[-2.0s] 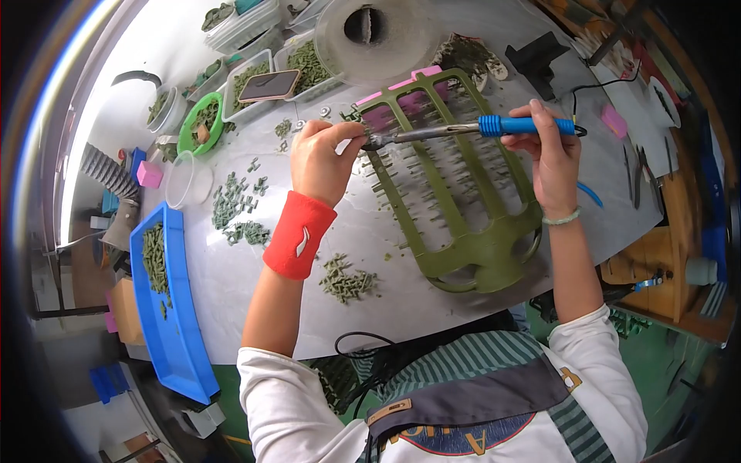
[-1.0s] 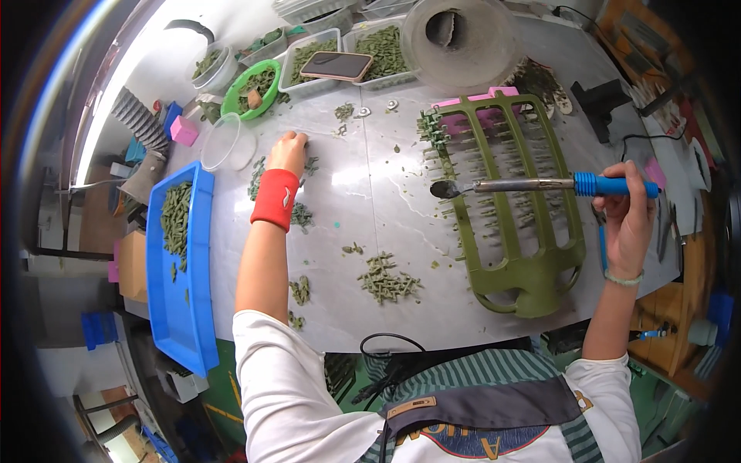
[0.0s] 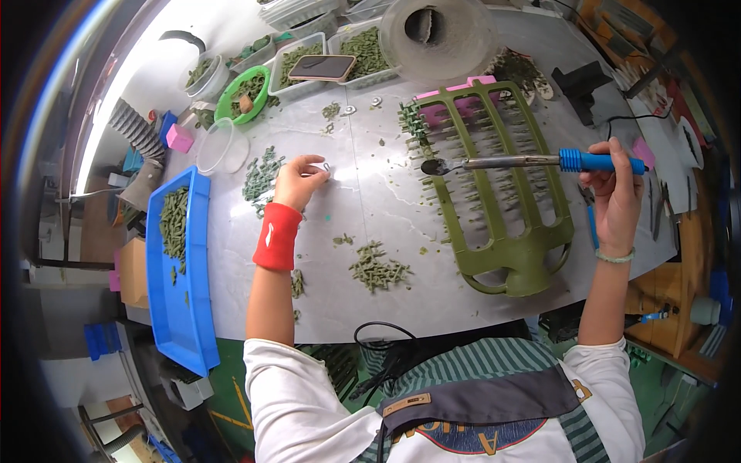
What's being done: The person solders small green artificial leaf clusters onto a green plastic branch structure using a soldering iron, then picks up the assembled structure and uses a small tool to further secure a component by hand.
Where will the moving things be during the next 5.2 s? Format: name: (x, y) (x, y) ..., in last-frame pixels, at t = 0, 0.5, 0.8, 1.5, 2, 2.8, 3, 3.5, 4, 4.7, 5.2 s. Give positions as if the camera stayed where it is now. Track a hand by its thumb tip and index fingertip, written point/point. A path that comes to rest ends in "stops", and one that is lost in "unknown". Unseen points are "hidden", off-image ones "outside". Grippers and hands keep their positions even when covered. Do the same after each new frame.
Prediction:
blue-handled soldering iron: (536, 161) (537, 148) (531, 145) (532, 170) (535, 169) (535, 151) (532, 150) (537, 173) (537, 174) (545, 172) (540, 161)
small green leaf cluster: (326, 168) (424, 137) (430, 137) hidden hidden hidden hidden hidden hidden hidden hidden
small green leaf cluster: hidden hidden hidden (305, 159) (317, 172) (433, 147) (433, 146) hidden hidden hidden hidden
small green leaf cluster: hidden hidden hidden hidden hidden hidden hidden hidden (292, 179) (304, 166) (435, 157)
left hand: (326, 173)/(324, 167) (417, 140)/(417, 128) (424, 141)/(424, 134) (300, 164)/(302, 158) (311, 167)/(312, 166) (428, 150)/(428, 142) (429, 149)/(429, 143) (331, 131)/(328, 125) (288, 187)/(286, 180) (303, 174)/(298, 165) (429, 160)/(429, 152)
right hand: (618, 145)/(597, 149) (604, 138)/(586, 142) (592, 136)/(575, 139) (612, 145)/(594, 153) (617, 147)/(598, 153) (599, 139)/(581, 141) (593, 138)/(575, 138) (619, 151)/(601, 155) (617, 149)/(599, 156) (624, 154)/(606, 158) (605, 148)/(590, 149)

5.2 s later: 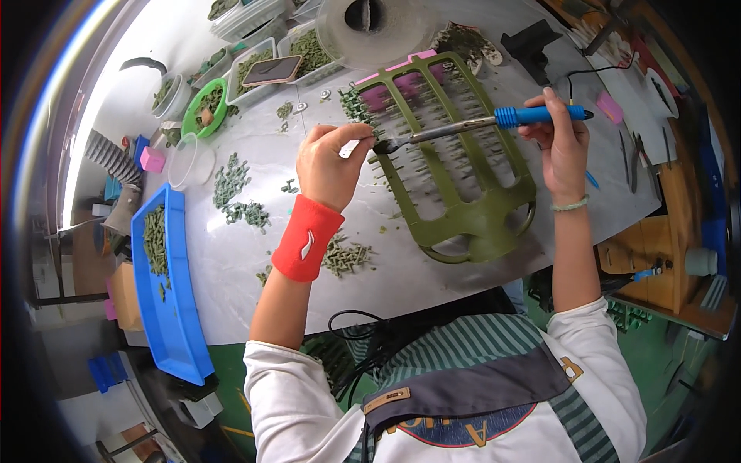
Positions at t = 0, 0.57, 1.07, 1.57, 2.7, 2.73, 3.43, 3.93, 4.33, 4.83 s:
blue-handled soldering iron: (483, 122) (493, 127) (484, 139) (494, 136) (502, 139) (501, 141) (487, 153) (488, 152) (495, 143) (488, 135)
small green leaf cluster: (289, 186) (289, 186) (289, 185) (309, 168) (385, 137) (385, 137) hidden hidden hidden hidden
small green leaf cluster: hidden hidden hidden hidden hidden hidden hidden (247, 171) (312, 168) (388, 153)
left hand: (370, 141)/(369, 133) (360, 136)/(360, 129) (288, 193)/(290, 183) (309, 179)/(307, 165) (384, 146)/(378, 134) (356, 147)/(350, 137) (259, 202)/(253, 199) (247, 183)/(246, 178) (306, 173)/(303, 166) (381, 160)/(381, 150)
right hand: (551, 96)/(536, 101) (567, 97)/(552, 102) (567, 99)/(549, 110) (571, 101)/(553, 110) (582, 101)/(563, 109) (581, 102)/(563, 110) (573, 101)/(555, 115) (577, 101)/(558, 114) (576, 103)/(559, 114) (557, 107)/(540, 111)

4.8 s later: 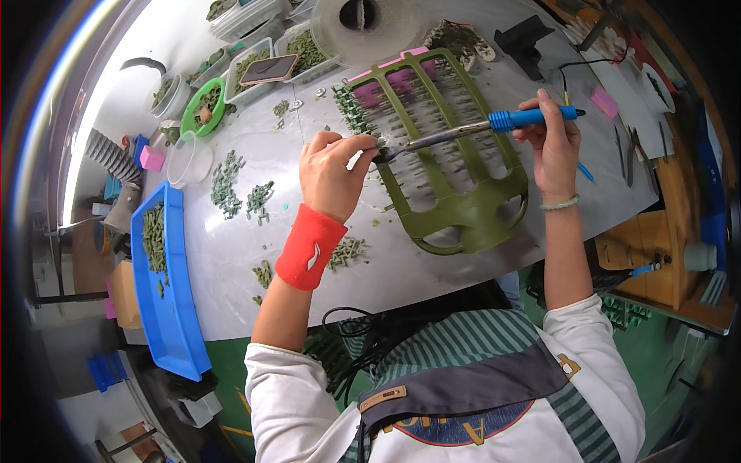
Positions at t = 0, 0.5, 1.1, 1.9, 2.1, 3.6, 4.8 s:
blue-handled soldering iron: (478, 127) (489, 133) (492, 151) (505, 134) (503, 89) (496, 80) (486, 70)
small green leaf cluster: hidden hidden (241, 156) (255, 143) (337, 86) hidden hidden
small green leaf cluster: hidden hidden hidden hidden hidden (235, 164) (370, 72)
left hand: (373, 153)/(373, 143) (365, 150)/(364, 138) (240, 164)/(241, 158) (252, 148)/(246, 139) (327, 92)/(326, 83) (238, 169)/(232, 165) (363, 81)/(360, 70)
right hand: (546, 97)/(529, 103) (566, 95)/(550, 103) (577, 95)/(560, 110) (589, 96)/(572, 106) (582, 73)/(563, 79) (573, 55)/(559, 61) (553, 50)/(538, 56)

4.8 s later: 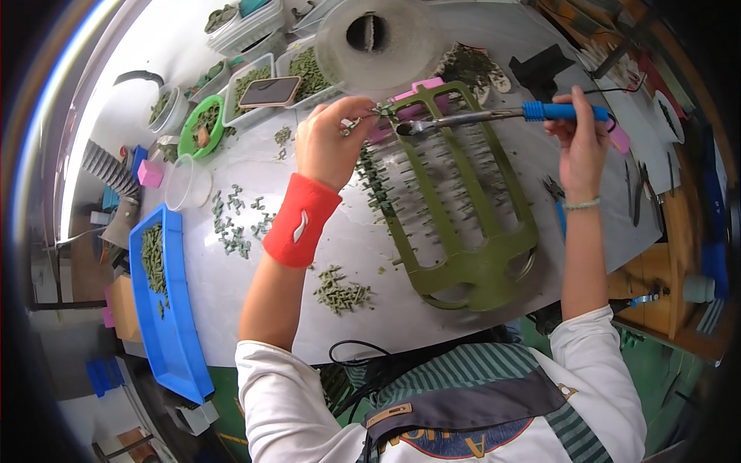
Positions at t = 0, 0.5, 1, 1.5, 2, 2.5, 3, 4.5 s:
blue-handled soldering iron: (505, 113) (491, 106) (493, 106) (507, 121) (506, 129) (511, 124) (499, 114) (508, 134)
small green leaf cluster: (380, 111) (392, 109) (395, 109) hidden hidden hidden hidden hidden
small green leaf cluster: hidden hidden hidden hidden (260, 198) (314, 146) (399, 119) hidden
left hand: (371, 121)/(368, 108) (387, 116)/(386, 106) (390, 116)/(389, 106) (315, 120)/(311, 116) (254, 207)/(258, 196) (308, 156)/(306, 146) (393, 122)/(391, 114) (241, 209)/(243, 199)
right hand: (579, 97)/(561, 101) (558, 89)/(539, 97) (559, 88)/(539, 96) (582, 96)/(565, 101) (588, 100)/(569, 107) (589, 100)/(573, 107) (569, 94)/(551, 101) (591, 102)/(576, 109)

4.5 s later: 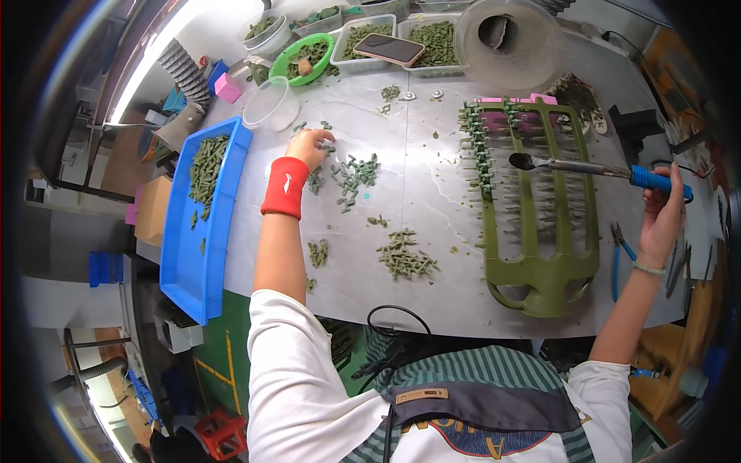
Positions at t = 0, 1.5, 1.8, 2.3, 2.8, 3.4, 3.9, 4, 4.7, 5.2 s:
small green leaf cluster: (329, 147) (521, 128) (514, 127) hidden hidden hidden hidden hidden hidden hidden
small green leaf cluster: hidden hidden hidden (324, 127) (357, 116) (523, 139) (519, 137) (521, 136) hidden hidden
left hand: (322, 147)/(328, 137) (514, 130)/(515, 125) (510, 130)/(511, 124) (322, 116)/(318, 121) (358, 123)/(356, 118) (516, 142)/(519, 135) (514, 142)/(516, 133) (514, 140)/(514, 130) (321, 137)/(324, 132) (327, 136)/(325, 131)
right hand: (673, 171)/(660, 171) (658, 163)/(640, 162) (662, 162)/(645, 162) (672, 174)/(659, 175) (674, 174)/(660, 176) (663, 169)/(648, 169) (666, 169)/(651, 168) (670, 172)/(656, 171) (677, 180)/(663, 181) (680, 182)/(667, 183)

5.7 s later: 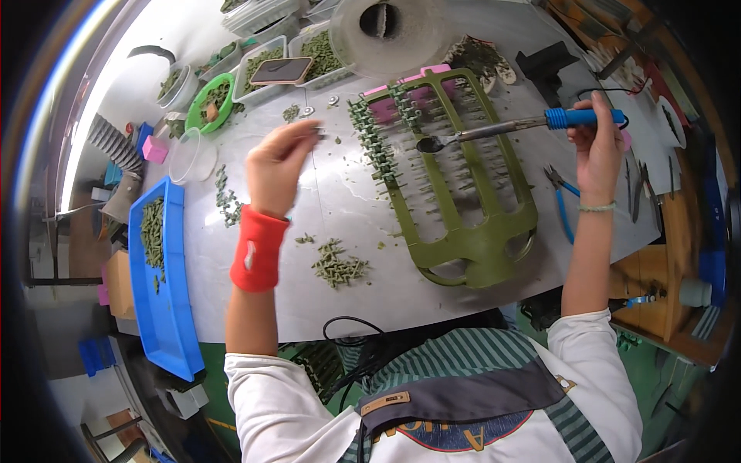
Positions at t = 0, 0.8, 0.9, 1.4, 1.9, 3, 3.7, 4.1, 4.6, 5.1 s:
blue-handled soldering iron: (521, 125) (513, 116) (516, 121) (525, 136) (526, 137) (529, 138) (533, 139) (521, 129) (521, 128) (529, 143)
small green leaf cluster: (320, 131) (416, 123) (414, 124) hidden hidden hidden hidden hidden hidden hidden
small green leaf cluster: hidden hidden hidden hidden hidden (276, 194) (304, 164) (422, 135) (418, 133) hidden
left hand: (312, 141)/(312, 126) (411, 131)/(413, 121) (410, 132)/(412, 122) (284, 198)/(276, 186) (265, 190)/(265, 184) (271, 204)/(275, 188) (300, 172)/(302, 160) (415, 141)/(416, 129) (414, 141)/(416, 130) (290, 161)/(291, 147)
right hand: (598, 101)/(583, 107) (579, 98)/(561, 105) (587, 100)/(571, 105) (602, 109)/(587, 112) (605, 110)/(590, 115) (608, 111)/(592, 116) (608, 116)/(593, 121) (589, 110)/(573, 114) (591, 108)/(574, 112) (603, 114)/(587, 122)

